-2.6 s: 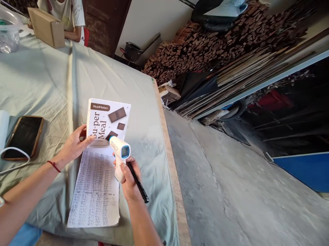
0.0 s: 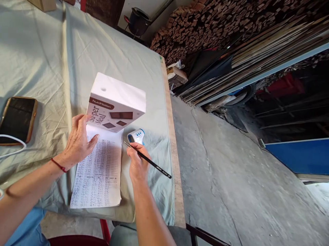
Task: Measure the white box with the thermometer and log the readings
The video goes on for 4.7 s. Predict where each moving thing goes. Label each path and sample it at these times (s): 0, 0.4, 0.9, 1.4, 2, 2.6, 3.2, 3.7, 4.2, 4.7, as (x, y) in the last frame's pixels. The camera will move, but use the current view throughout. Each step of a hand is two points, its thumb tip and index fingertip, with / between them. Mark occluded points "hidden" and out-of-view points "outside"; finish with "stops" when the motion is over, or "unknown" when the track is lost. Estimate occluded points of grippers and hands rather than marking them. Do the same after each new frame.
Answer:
black pen: (148, 160) (140, 156) (133, 156) (131, 156) (131, 155) (132, 156) stops
left hand: (97, 135)/(92, 117) (103, 150)/(106, 149) (103, 150)/(105, 150) (103, 151)/(106, 151) (103, 151)/(107, 151) stops
right hand: (129, 147)/(129, 146) (123, 146)/(122, 147) (117, 145)/(116, 148) stops

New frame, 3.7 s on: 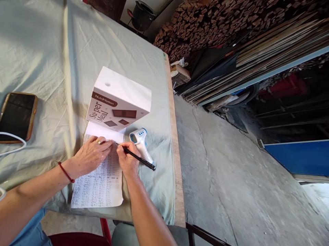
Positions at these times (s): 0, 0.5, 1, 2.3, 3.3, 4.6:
white Super Meal box: (119, 100) (119, 100) (119, 100) hidden (116, 103) (121, 113)
white and blue infrared thermometer: (140, 141) (140, 141) (140, 141) (137, 139) (128, 144) (144, 146)
black pen: (136, 156) (135, 156) (136, 157) (140, 158) (156, 170) (153, 169)
right hand: (121, 145)/(120, 148) (121, 145)/(120, 148) (121, 145)/(120, 148) (133, 148)/(138, 145) (127, 154)/(131, 151) (137, 150)/(132, 146)

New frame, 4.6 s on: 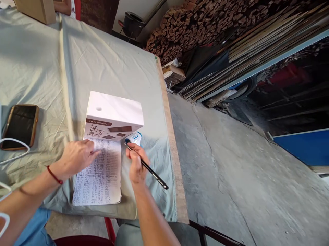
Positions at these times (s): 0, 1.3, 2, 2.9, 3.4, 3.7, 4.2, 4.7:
white Super Meal box: (113, 117) (113, 117) (113, 117) (113, 117) (113, 117) (113, 117) (112, 110) (110, 108)
white and blue infrared thermometer: (135, 139) (135, 139) (135, 139) (135, 139) (135, 139) (133, 144) (136, 147) (118, 144)
black pen: (147, 166) (130, 159) (131, 159) (134, 160) (134, 163) (150, 161) (161, 166) (141, 168)
left hand: (99, 150)/(89, 153) (105, 156)/(108, 154) (105, 156)/(108, 154) (105, 156)/(110, 154) (105, 156)/(106, 156) (87, 141)/(79, 145) (96, 127)/(97, 118) (95, 122)/(96, 118)
right hand: (132, 149)/(128, 146) (118, 148)/(117, 150) (119, 149)/(117, 151) (122, 149)/(119, 152) (123, 151)/(121, 153) (137, 150)/(142, 149) (133, 153)/(139, 150) (116, 153)/(125, 151)

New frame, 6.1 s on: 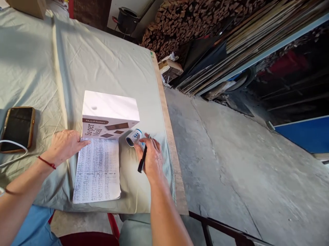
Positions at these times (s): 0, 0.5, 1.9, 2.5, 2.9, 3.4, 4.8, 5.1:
white Super Meal box: (109, 115) (109, 115) (109, 115) (109, 115) (109, 115) (109, 115) (106, 108) (106, 107)
white and blue infrared thermometer: (136, 139) (138, 143) (138, 143) (138, 143) (138, 143) (138, 143) hidden (117, 140)
black pen: (143, 156) (137, 150) (129, 152) (131, 152) (129, 153) (130, 153) hidden (136, 164)
left hand: (90, 141)/(77, 146) (105, 155)/(108, 151) (103, 156)/(108, 151) (103, 156)/(107, 152) (102, 156)/(106, 152) (101, 157)/(106, 154) (89, 122)/(93, 113) (89, 121)/(93, 114)
right hand: (135, 144)/(137, 144) (119, 145)/(118, 143) (115, 144)/(115, 146) stops

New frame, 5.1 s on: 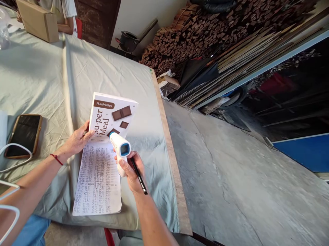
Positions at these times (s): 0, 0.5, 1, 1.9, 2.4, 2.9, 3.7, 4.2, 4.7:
white Super Meal box: (112, 118) (110, 118) (111, 118) (114, 126) stops
white and blue infrared thermometer: (120, 150) (119, 149) (122, 153) (137, 154) stops
black pen: (139, 175) (135, 173) (144, 176) (134, 168) (132, 166) stops
left hand: (95, 131)/(98, 124) (95, 131)/(98, 124) (95, 132)/(98, 124) (98, 155)/(94, 157) (103, 163)/(106, 160) stops
right hand: (120, 160)/(126, 159) (117, 159)/(124, 158) (125, 163)/(131, 161) (123, 158)/(119, 157) (118, 156)/(117, 160) stops

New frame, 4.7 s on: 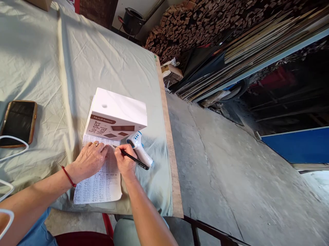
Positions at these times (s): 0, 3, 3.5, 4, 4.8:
white and blue infrared thermometer: (138, 145) (129, 136) (134, 149) (145, 149) (138, 146)
black pen: (131, 157) (143, 166) (156, 178) (164, 161) (150, 159)
left hand: (103, 153)/(105, 150) (96, 126)/(99, 114) (95, 123)/(94, 119) (98, 130)/(96, 118) (103, 150)/(104, 154)
right hand: (118, 148)/(118, 151) (125, 150)/(130, 146) (134, 161)/(138, 154) (143, 151)/(148, 151) (134, 148)/(142, 147)

